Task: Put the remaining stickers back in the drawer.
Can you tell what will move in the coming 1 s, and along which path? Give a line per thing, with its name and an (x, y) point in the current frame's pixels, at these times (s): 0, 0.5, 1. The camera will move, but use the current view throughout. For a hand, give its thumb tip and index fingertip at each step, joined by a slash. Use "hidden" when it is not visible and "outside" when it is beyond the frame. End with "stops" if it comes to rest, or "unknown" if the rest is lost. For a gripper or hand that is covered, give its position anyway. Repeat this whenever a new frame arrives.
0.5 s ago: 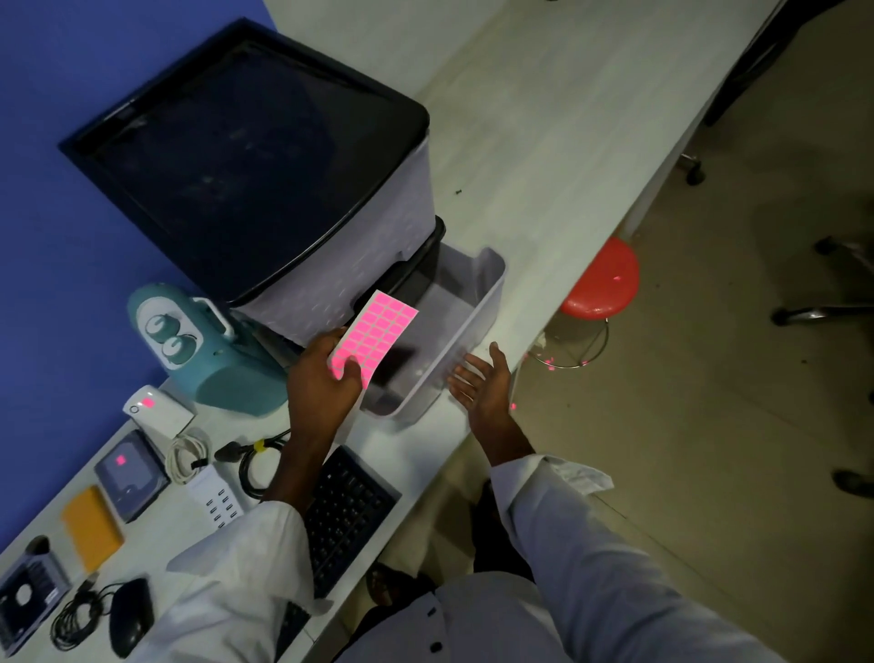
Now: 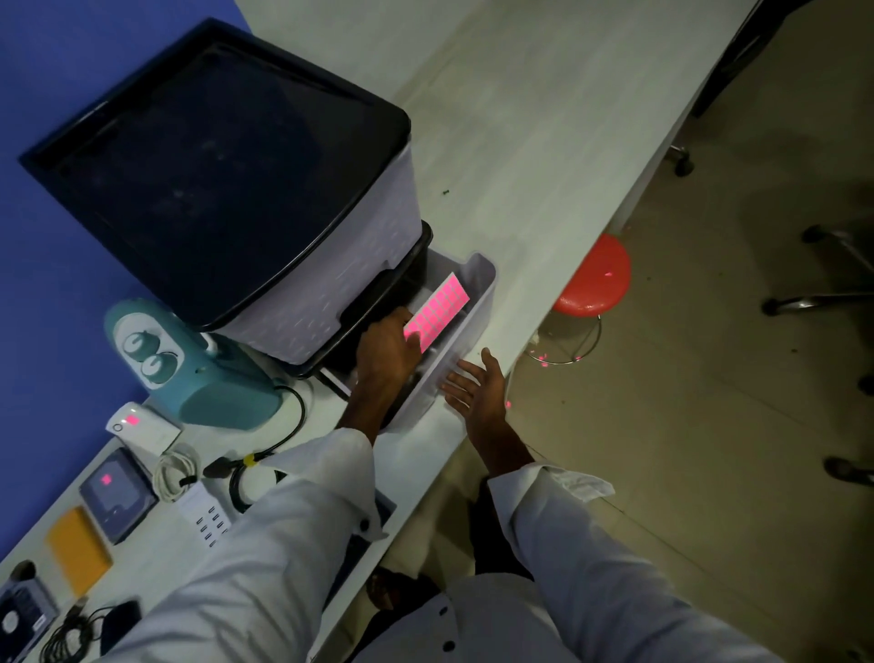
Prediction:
pink sticker sheet: (433, 314) (435, 338) (435, 338)
left hand: (416, 335)/(407, 327) (405, 344)/(405, 320) (379, 352)/(359, 310)

